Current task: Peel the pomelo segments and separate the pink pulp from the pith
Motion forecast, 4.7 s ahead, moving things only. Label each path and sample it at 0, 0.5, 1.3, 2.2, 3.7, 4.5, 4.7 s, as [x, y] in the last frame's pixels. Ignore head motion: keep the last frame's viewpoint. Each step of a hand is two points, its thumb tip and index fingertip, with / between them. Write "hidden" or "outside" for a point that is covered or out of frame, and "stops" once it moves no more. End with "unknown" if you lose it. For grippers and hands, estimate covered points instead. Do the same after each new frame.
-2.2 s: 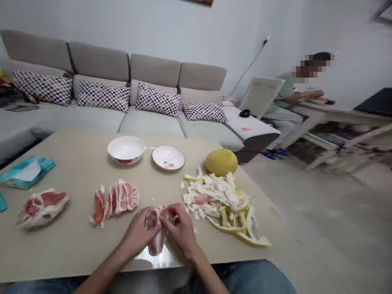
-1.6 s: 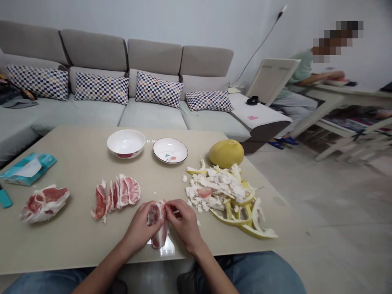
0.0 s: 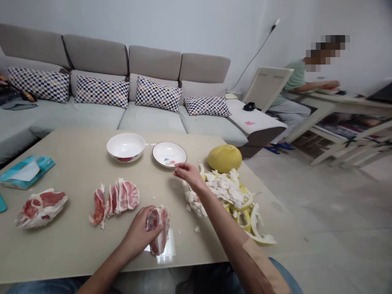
small bit of pink pulp: [176, 167] [175, 154] hidden hidden hidden hidden hidden
right hand: [175, 166]/[174, 165] [173, 151]/[173, 149] [162, 229]/[164, 207] [167, 218]/[168, 221] [149, 275]/[143, 268] [213, 198]/[216, 206] [214, 199]/[213, 198]

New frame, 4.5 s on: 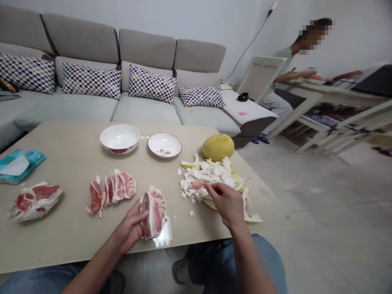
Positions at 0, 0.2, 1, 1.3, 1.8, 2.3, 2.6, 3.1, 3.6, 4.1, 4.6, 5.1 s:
small peeled pomelo wedge: [154, 212] [152, 213] [150, 212] [148, 211] [143, 206] [148, 208] [148, 211] [152, 221] [154, 218] [158, 223] [159, 223] [161, 223]
left hand: [150, 210]/[152, 196] [150, 210]/[151, 197] [152, 211]/[148, 193] [151, 211]/[147, 192] [144, 202]/[139, 189] [145, 203]/[148, 199] [145, 203]/[153, 205] [146, 203]/[161, 211] [158, 226]/[159, 214] [161, 237]/[162, 219] [156, 239]/[163, 209] [159, 240]/[166, 208]
right hand: [207, 184]/[209, 192] [208, 185]/[207, 184] [165, 204]/[169, 208] [155, 205]/[155, 208] [189, 204]/[190, 213] [203, 188]/[209, 198] [201, 185]/[207, 198] [156, 232]/[151, 207] [158, 220]/[157, 220] [165, 229]/[161, 208] [167, 218]/[164, 199] [169, 225]/[166, 203]

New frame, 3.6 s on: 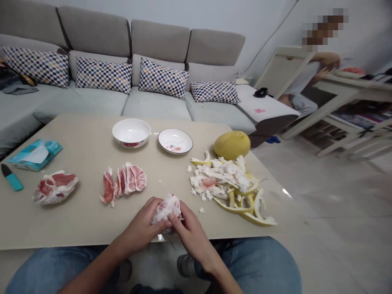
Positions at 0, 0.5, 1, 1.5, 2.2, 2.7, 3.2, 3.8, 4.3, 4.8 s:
small peeled pomelo wedge: [167, 212] [170, 216] [172, 217] [174, 217] [176, 216] [175, 213] [167, 211] [167, 209] [166, 212] [168, 218]
left hand: [172, 219]/[171, 208] [174, 230]/[175, 213] [169, 232]/[176, 203] [173, 233]/[179, 203] [174, 231]/[181, 206] [172, 227]/[175, 200] [167, 213]/[172, 201] [167, 209]/[168, 204] [161, 208]/[164, 200] [163, 211]/[167, 210]
right hand: [171, 213]/[169, 213] [178, 223]/[173, 202] [180, 213]/[176, 193] [182, 219]/[178, 198] [185, 201]/[179, 197] [174, 218]/[173, 204] [167, 218]/[162, 204] [169, 206]/[167, 212] [167, 207]/[166, 217] [167, 211]/[172, 223]

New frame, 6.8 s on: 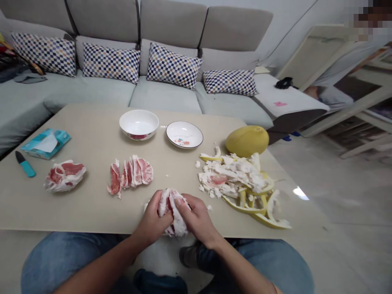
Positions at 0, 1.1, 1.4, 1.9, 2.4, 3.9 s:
small peeled pomelo wedge: [173, 212] [182, 216] [184, 217] [212, 225] [200, 217] [164, 212]
pink pomelo segment: hidden hidden hidden [166, 229] hidden [98, 183]
left hand: [173, 211]/[174, 199] [172, 209]/[175, 195] [172, 210]/[178, 195] [164, 222]/[174, 209] unknown
right hand: [176, 198]/[180, 212] [194, 210]/[179, 200] [197, 209]/[184, 203] [212, 210]/[200, 207] [202, 207]/[193, 200] [168, 209]/[167, 196]

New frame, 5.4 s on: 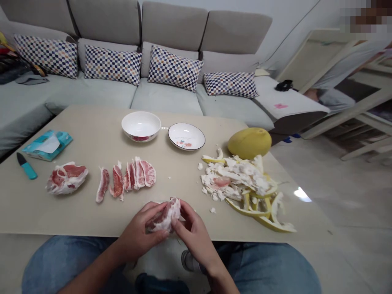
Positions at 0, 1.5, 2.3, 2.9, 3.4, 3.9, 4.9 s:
small peeled pomelo wedge: [167, 216] [167, 221] [155, 206] [164, 212] [169, 215] [172, 221] [174, 221]
left hand: [168, 233]/[171, 204] [170, 227]/[173, 216] [162, 210]/[158, 194] [172, 224]/[162, 201] [176, 229]/[170, 205] [169, 221]/[173, 208] [167, 219]/[170, 208]
right hand: [172, 216]/[170, 201] [173, 211]/[169, 208] [163, 224]/[163, 205] [167, 228]/[164, 208] [173, 222]/[168, 214] [179, 221]/[173, 209] [184, 214]/[175, 212]

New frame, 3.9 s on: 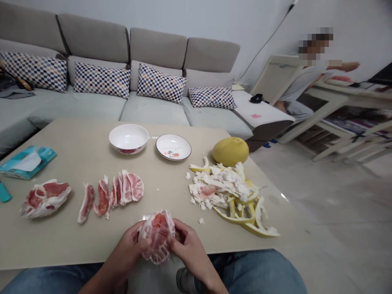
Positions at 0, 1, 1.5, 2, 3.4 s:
small peeled pomelo wedge: [157, 237] [159, 237] [147, 251] [142, 244] [132, 229]
pink pomelo segment: hidden hidden [186, 243] [163, 196] hidden
left hand: [153, 237]/[159, 222] [152, 235]/[155, 223] [150, 246]/[156, 235] [142, 236]/[151, 223] [129, 223]/[137, 211]
right hand: [164, 236]/[158, 224] [168, 228]/[161, 226] [184, 227]/[176, 220] [161, 191]/[158, 183] unknown

